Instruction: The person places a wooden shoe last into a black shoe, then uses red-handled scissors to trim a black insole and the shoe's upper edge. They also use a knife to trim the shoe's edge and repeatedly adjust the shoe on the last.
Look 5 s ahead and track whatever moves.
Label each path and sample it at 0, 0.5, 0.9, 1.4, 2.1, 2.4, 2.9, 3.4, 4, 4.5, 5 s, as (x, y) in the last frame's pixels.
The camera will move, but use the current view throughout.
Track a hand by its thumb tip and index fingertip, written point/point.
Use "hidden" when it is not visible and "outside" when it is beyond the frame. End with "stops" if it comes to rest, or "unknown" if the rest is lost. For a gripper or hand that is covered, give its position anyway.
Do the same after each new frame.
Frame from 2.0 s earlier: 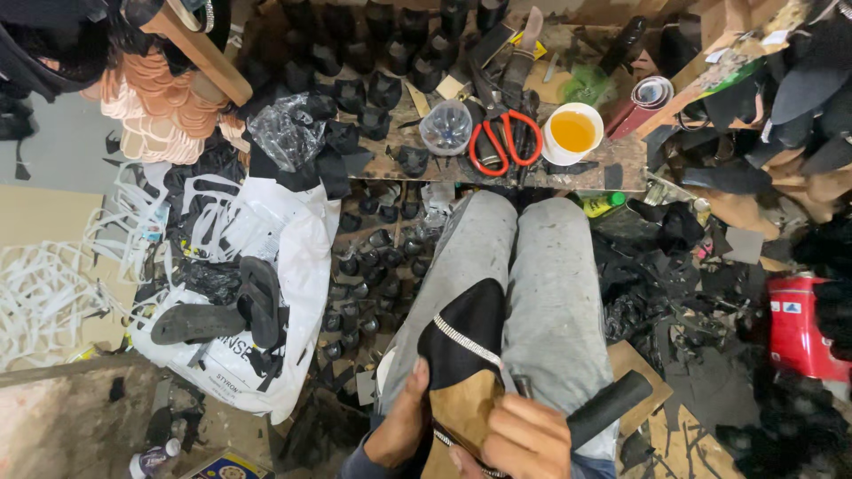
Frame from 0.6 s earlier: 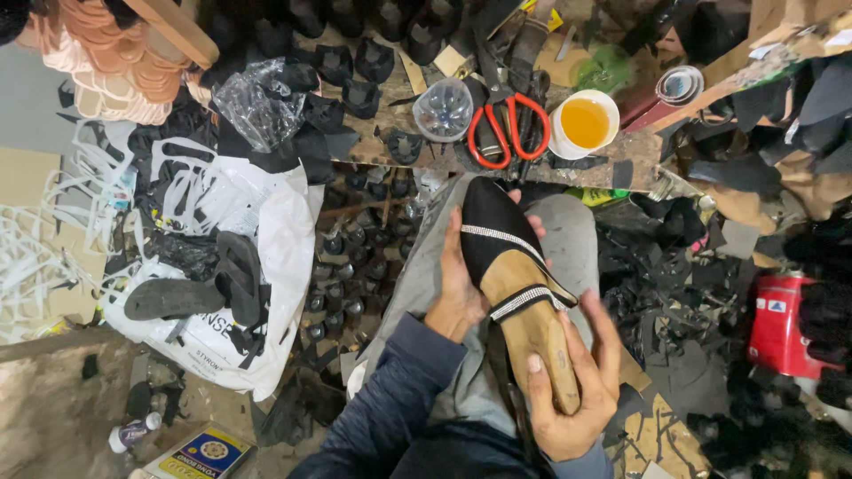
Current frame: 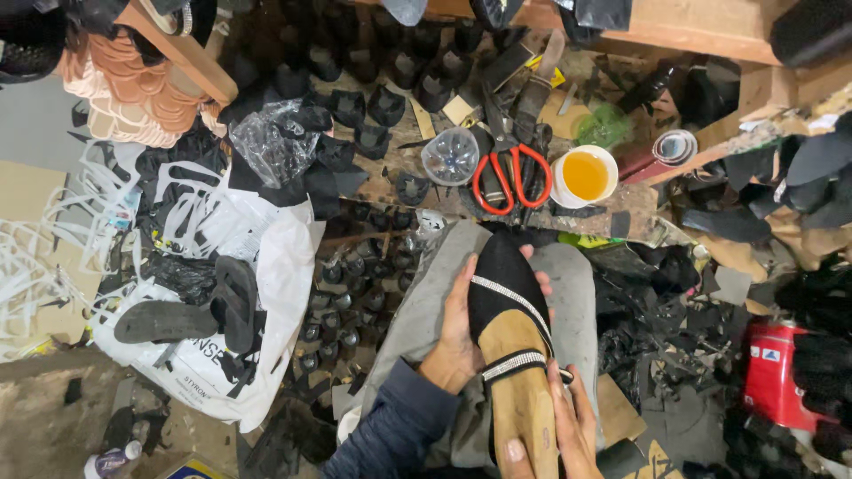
black pointed shoe on wooden last: (514, 346) (502, 334) (487, 358) (423, 280) (428, 270) (439, 264) (423, 273) (517, 338) (585, 368) (529, 403) (497, 364)
curved metal hammer with black handle: (615, 462) (615, 462) (615, 462) (532, 474) outside (579, 465) (553, 446) outside stops
left hand: (470, 254)/(529, 249) (439, 250)/(499, 243) (437, 325)/(502, 314) (382, 237)/(428, 227) (379, 238)/(426, 224) (393, 232)/(445, 222) (379, 243)/(440, 240) (501, 362)/(525, 296) (548, 388)/(543, 306) (481, 286)/(543, 287) (468, 263)/(522, 270)
right hand: (516, 435)/(558, 378) (528, 397)/(558, 350) (513, 442)/(538, 375) outside/(538, 435) outside (539, 468)/(533, 453) (545, 457)/(547, 438) (523, 456)/(575, 386) (623, 433)/(580, 379) outside/(558, 442) (494, 454)/(523, 414)

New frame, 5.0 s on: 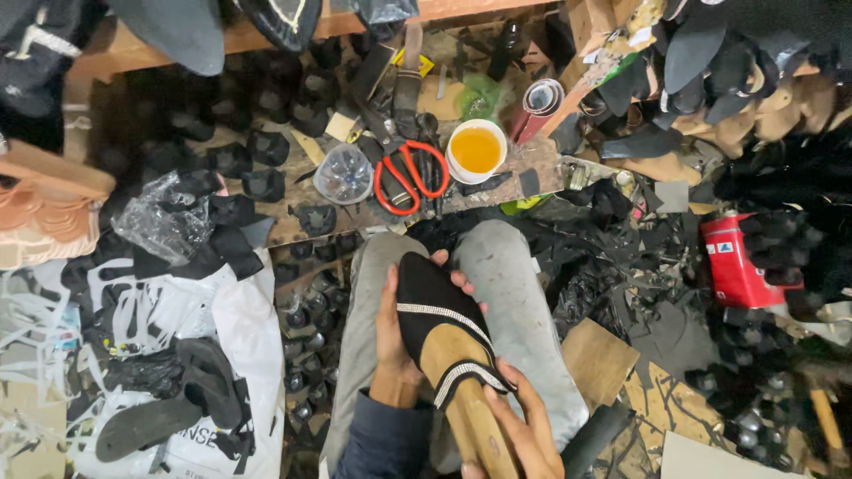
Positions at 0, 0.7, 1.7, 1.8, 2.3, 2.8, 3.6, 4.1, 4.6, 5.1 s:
black pointed shoe on wooden last: (450, 357) (470, 337) (450, 340) (450, 341) (439, 329) (337, 282) (344, 283) (356, 285) (358, 288) (347, 282)
flat black pointed insole: (173, 27) (173, 27) (173, 27) (173, 27) (173, 27) (173, 27) (173, 27) outside outside (522, 102)
left hand: (392, 268)/(445, 257) (381, 256)/(445, 233) (395, 322)/(430, 290) (390, 320)/(431, 290) (339, 330)/(353, 256) (318, 265)/(300, 235) (337, 267)/(323, 233) (352, 275)/(338, 239) (356, 275)/(340, 239) (332, 263)/(320, 232)
right hand: (477, 446)/(492, 397) (504, 417)/(517, 352) (485, 380)/(521, 413) (489, 391)/(519, 414) (533, 342)/(485, 317) (475, 257)/(459, 251) outside (149, 22)/outside outside (592, 181)/(595, 127)

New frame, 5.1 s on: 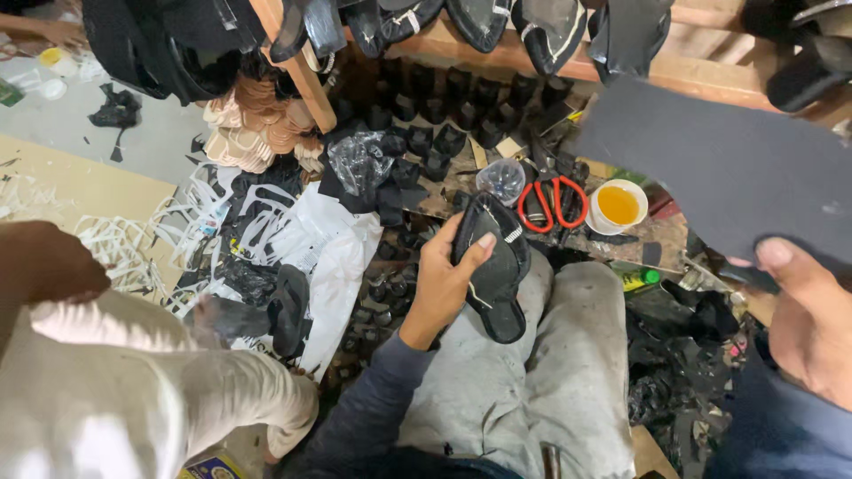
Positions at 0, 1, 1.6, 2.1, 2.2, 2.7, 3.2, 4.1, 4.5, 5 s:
black pointed shoe on wooden last: (493, 263) (490, 262) (490, 285) (486, 297) (487, 297) (489, 297) (484, 310) (451, 294) (459, 272) (468, 270)
flat black pointed insole: (719, 173) (590, 300) (509, 309) (505, 312) (505, 312) (505, 312) (490, 313) (452, 290) (459, 268) (471, 259)
left hand: (492, 243)/(489, 219) (481, 205)/(494, 189) (496, 252)/(502, 218) (501, 262)/(504, 230) (502, 262)/(504, 231) (498, 258)/(504, 234) (475, 251)/(488, 236) (425, 226)/(438, 216) (428, 200)/(440, 195) (440, 191)/(453, 192)
right hand: (759, 250)/(774, 213) (574, 310)/(600, 258) (521, 295)/(519, 292) (518, 300)/(514, 298) (518, 301)/(515, 299) (516, 300)/(514, 298) (495, 311)/(493, 305) (474, 320)/(488, 349) (486, 294)/(496, 327) (495, 283)/(495, 311)

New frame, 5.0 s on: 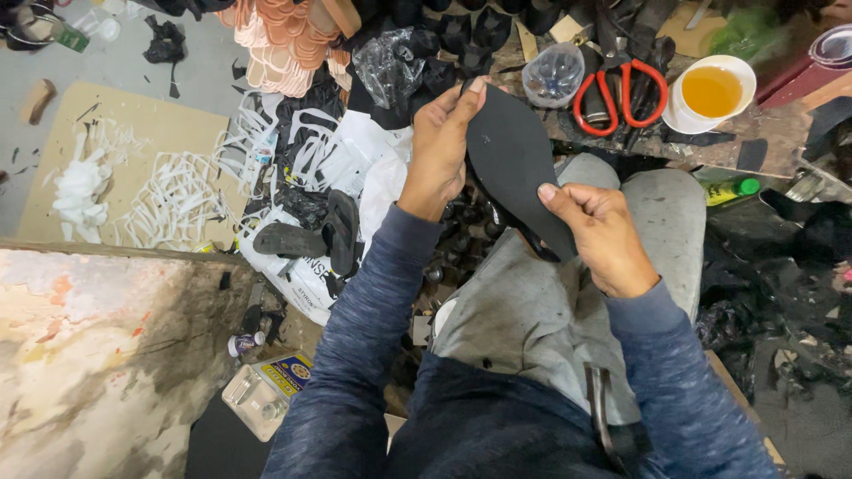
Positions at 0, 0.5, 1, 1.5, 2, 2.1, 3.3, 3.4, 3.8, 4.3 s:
black pointed shoe on wooden last: (513, 180) (492, 177) (485, 185) (490, 178) (478, 190) (479, 187) (621, 260) stops
flat black pointed insole: (515, 166) (493, 173) (485, 180) (490, 174) (477, 182) (478, 181) (604, 302) stops
left hand: (478, 85)/(495, 86) (456, 99)/(473, 91) (442, 109)/(460, 100) (452, 104)/(470, 95) (498, 183)/(467, 135) (499, 182)/(468, 138) (631, 301)/(613, 192) (632, 298)/(612, 194) (635, 289)/(620, 191) (632, 287)/(631, 182)
right hand: (543, 192)/(543, 224) (523, 203)/(544, 238) (513, 208)/(533, 238) (517, 203)/(523, 234) (511, 209)/(509, 227) (520, 215)/(517, 226) (623, 269)/(644, 268) stops

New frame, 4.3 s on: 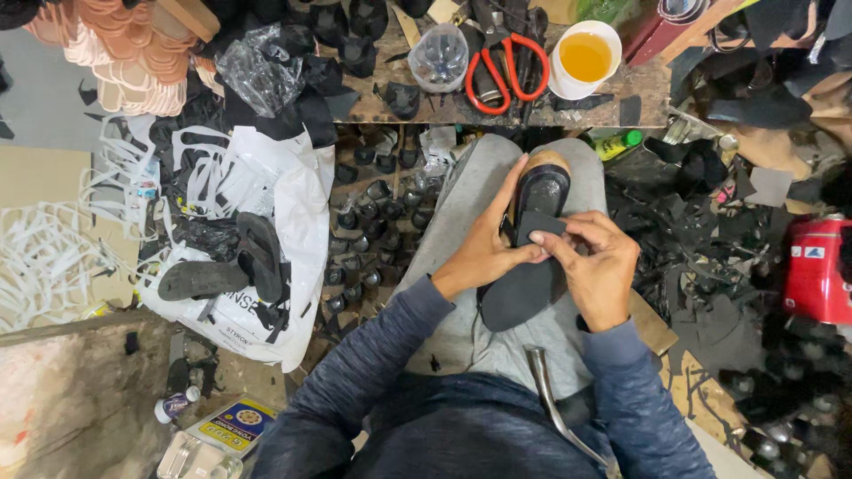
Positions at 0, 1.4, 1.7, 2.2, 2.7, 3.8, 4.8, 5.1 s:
black pointed shoe on wooden last: (532, 230) (436, 202) (420, 208) (421, 216) (440, 219) (444, 219) (447, 219) (436, 220)
flat black pointed insole: (524, 273) (444, 235) (430, 243) (431, 255) (448, 261) (451, 261) (454, 262) (445, 260)
red-handled scissors: (503, 56) (484, 57) (552, 188) (526, 277) (525, 285) (537, 280) (550, 266) (579, 251)
left hand: (544, 256)/(524, 156) (446, 209)/(392, 129) (426, 216)/(386, 138) (426, 231)/(381, 142) (461, 240)/(395, 135) (468, 241)/(404, 133) (470, 244)/(408, 134) (452, 236)/(390, 133)
right hand: (540, 238)/(552, 230) (480, 85)/(500, 23) (528, 203)/(535, 202) (510, 291)/(518, 289) (507, 296)/(520, 296) (520, 290)/(537, 291) (532, 266)/(539, 272) (562, 263)/(591, 283)

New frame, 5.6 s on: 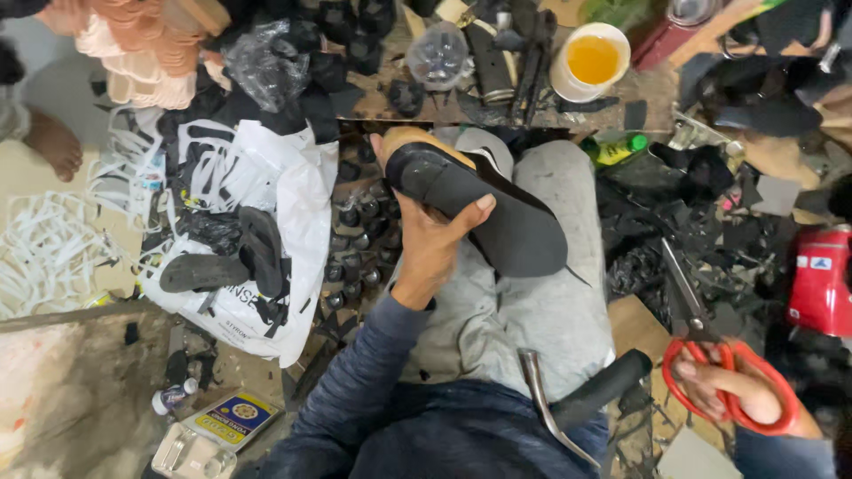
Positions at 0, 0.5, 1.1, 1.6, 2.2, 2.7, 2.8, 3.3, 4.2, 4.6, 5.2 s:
black pointed shoe on wooden last: (473, 197) (511, 201) (509, 200) (509, 201) (498, 219) (491, 321) (494, 315) (507, 208) (479, 201) (483, 197) (499, 200)
flat black pointed insole: (503, 224) (538, 214) (532, 207) (531, 209) (526, 231) (535, 348) (547, 332) (546, 183) (504, 157) (502, 152) (505, 133)
red-handled scissors: (712, 353) (530, 319) (510, 293) (513, 286) (649, 284) (646, 291) (637, 287) (700, 337) (608, 325) (621, 307) (671, 323)
left hand: (486, 209)/(385, 142) (418, 159)/(423, 131) (419, 153)/(425, 131) (418, 151)/(426, 128) (370, 169)/(409, 156) (432, 311)/(457, 297) (427, 332)/(457, 294) (463, 244)/(491, 200) (427, 229)/(489, 169) (428, 214)/(489, 184) (487, 231)/(479, 176)
right hand: (674, 360)/(702, 389) (522, 320)/(521, 341) (494, 289)/(508, 317) (487, 279)/(502, 306) (615, 274)/(618, 306) (626, 286)/(637, 293) (637, 298)/(654, 289) (664, 332)/(682, 342) (576, 310)/(595, 319) (632, 319)/(639, 292) (627, 311)/(633, 298)

